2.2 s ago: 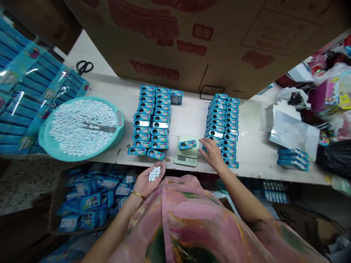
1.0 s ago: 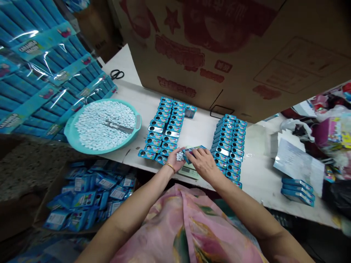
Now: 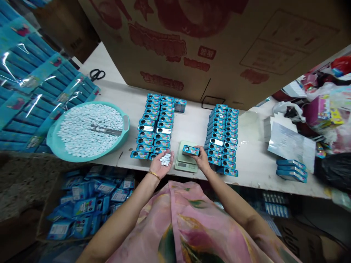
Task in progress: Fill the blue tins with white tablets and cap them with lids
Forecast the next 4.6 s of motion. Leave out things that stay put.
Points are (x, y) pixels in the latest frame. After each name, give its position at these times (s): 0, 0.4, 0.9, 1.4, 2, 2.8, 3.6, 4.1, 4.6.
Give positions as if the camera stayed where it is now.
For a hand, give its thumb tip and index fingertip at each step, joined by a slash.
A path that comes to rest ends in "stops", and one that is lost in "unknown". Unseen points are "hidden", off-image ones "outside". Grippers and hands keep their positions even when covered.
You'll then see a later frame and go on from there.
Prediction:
handful of white tablets: (166, 159) (159, 171) (160, 170) (162, 169) (169, 158) (174, 157) (162, 172) (157, 183) (158, 181)
blue tin: (191, 150) (192, 151) (192, 151) (192, 151) (180, 153) (186, 153) (192, 150) stops
left hand: (165, 152)/(168, 151) (159, 164)/(162, 160) (160, 164)/(163, 160) (162, 163)/(166, 158) (168, 152)/(171, 150) (173, 151)/(176, 150) (162, 165)/(165, 161) (160, 175)/(162, 173) (162, 173)/(164, 170)
right hand: (192, 154)/(194, 148) (207, 155)/(207, 148) (208, 153)/(206, 149) (202, 154)/(201, 148) (187, 159)/(181, 150) (189, 159)/(184, 153) (182, 166)/(179, 158) unknown

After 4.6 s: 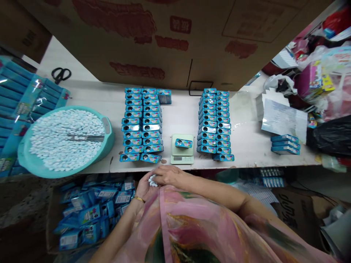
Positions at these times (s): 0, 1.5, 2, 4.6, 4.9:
handful of white tablets: (153, 180) (149, 176) (153, 181) (164, 180) (164, 179)
blue tin: (207, 149) (199, 150) (183, 147) stops
left hand: (155, 171)/(157, 169) (150, 168)/(152, 165) (154, 171)/(156, 168) (165, 171)/(167, 169) (164, 171)/(168, 169)
right hand: (160, 176)/(157, 174) (203, 152)/(200, 152) (159, 180)/(156, 173) (167, 179)/(163, 177) (178, 149)/(175, 149)

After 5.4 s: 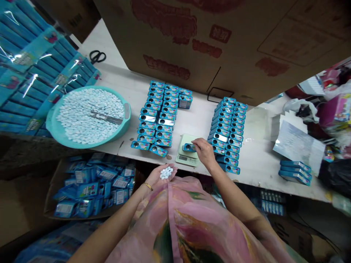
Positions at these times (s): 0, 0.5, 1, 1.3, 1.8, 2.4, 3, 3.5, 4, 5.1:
handful of white tablets: (166, 172) (160, 171) (164, 171) (164, 172) (162, 170) (148, 167) (139, 172) (148, 170) (171, 166) (157, 168)
blue tin: (190, 148) (190, 148) (190, 148) (190, 148) (190, 148) (191, 148) (184, 106) stops
blue tin: (218, 150) (218, 150) (218, 150) (218, 150) (218, 150) (218, 150) (218, 150) (218, 150) (216, 149) (193, 149)
left hand: (168, 166)/(172, 164) (160, 164)/(165, 160) (168, 162)/(172, 160) (167, 164)/(171, 162) (162, 163)/(167, 161) (147, 160)/(151, 157) (138, 166)/(141, 161) (149, 164)/(153, 159) (173, 159)/(176, 158) (158, 161)/(161, 159)
right hand: (195, 144)/(190, 143) (208, 144)/(205, 141) (170, 175)/(167, 169) (169, 179)/(169, 177) (198, 146)/(196, 142) (193, 154)/(193, 140) (191, 109)/(190, 102) (174, 145)/(174, 146) (214, 150)/(213, 149) (200, 150)/(199, 147)

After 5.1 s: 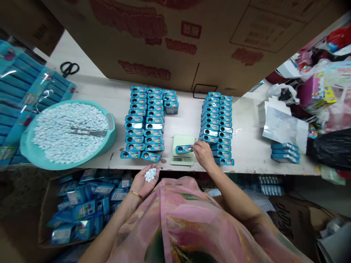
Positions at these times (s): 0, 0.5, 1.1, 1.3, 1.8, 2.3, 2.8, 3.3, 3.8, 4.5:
handful of white tablets: (150, 175) (151, 175) (156, 177) (155, 177) (150, 173) (151, 174) (159, 173) (167, 167) (168, 159) (145, 183)
left hand: (151, 167)/(154, 165) (152, 168)/(154, 165) (160, 168)/(164, 165) (155, 170)/(160, 165) (149, 166)/(154, 160) (150, 166)/(154, 160) (160, 166)/(164, 162) (169, 158)/(171, 157) (169, 153)/(173, 150) (147, 177)/(149, 174)
right hand: (192, 148)/(190, 146) (188, 149)/(186, 149) (163, 179)/(159, 174) (188, 152)/(190, 141) (191, 159)/(194, 141) (191, 157)/(194, 143) (171, 174)/(167, 165) (171, 168)/(169, 165) (182, 151)/(177, 148) (164, 171)/(163, 170)

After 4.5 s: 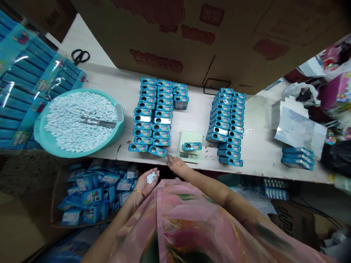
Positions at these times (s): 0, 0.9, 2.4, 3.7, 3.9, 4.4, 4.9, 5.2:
handful of white tablets: (151, 178) (158, 172) (165, 164) (151, 165) (151, 165) (156, 167) stops
blue tin: (217, 137) (217, 137) (217, 137) (217, 137) (217, 137) (207, 141) (195, 146) (195, 146)
left hand: (153, 171)/(156, 168) (160, 165)/(163, 163) (166, 155)/(172, 152) (149, 158)/(153, 151) (150, 158)/(155, 151) (156, 160)/(161, 154) stops
right hand: (171, 166)/(169, 165) (194, 148)/(188, 145) (175, 163)/(172, 159) (192, 112)/(187, 108) (218, 135)/(217, 131) (211, 144)/(207, 142) (210, 147)/(207, 143) (214, 147)/(210, 144)

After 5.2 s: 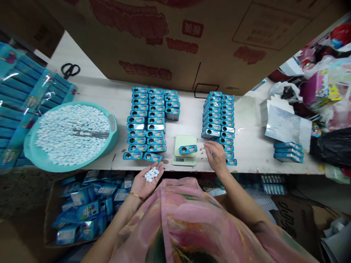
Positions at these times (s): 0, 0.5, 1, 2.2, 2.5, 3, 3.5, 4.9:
handful of white tablets: (152, 175) (156, 180) (172, 157) (159, 176) (159, 179) (166, 168) (165, 171) (169, 160)
left hand: (151, 168)/(156, 160) (159, 170)/(163, 167) (172, 152)/(177, 149) (163, 166)/(169, 162) (162, 169)/(165, 167) (167, 161)/(173, 158) (166, 164)/(171, 160) (173, 153)/(177, 150)
right hand: (206, 149)/(202, 146) (161, 187)/(160, 179) (186, 152)/(181, 149) (167, 178)/(162, 173) (164, 178)/(162, 176) (187, 151)/(183, 149) (187, 148)/(183, 146) (186, 151)/(184, 150)

